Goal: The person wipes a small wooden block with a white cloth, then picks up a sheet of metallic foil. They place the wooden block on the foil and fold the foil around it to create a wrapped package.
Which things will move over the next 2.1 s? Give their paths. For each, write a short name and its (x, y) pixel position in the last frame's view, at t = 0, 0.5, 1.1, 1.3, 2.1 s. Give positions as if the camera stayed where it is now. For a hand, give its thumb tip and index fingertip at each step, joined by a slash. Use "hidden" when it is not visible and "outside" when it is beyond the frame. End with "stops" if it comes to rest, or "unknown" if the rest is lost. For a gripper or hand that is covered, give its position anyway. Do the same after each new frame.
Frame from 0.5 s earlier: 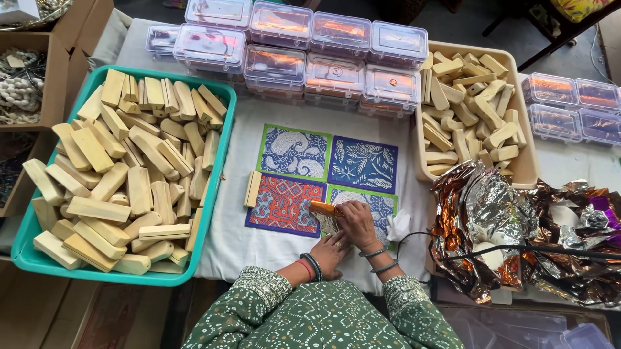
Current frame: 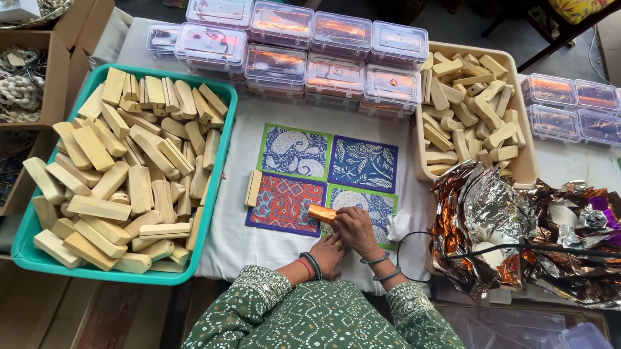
copper foil-wrapped block: (323, 213) (324, 216) (321, 228) (315, 223) (309, 214)
left hand: (337, 275)/(350, 244) (338, 275)/(350, 248) (327, 255)/(327, 252) (322, 226)/(325, 233) (307, 215)/(311, 216)
right hand: (335, 223)/(337, 216) (335, 222)/(338, 213) (333, 240)/(333, 225) (327, 237)/(328, 225) (312, 232)/(314, 220)

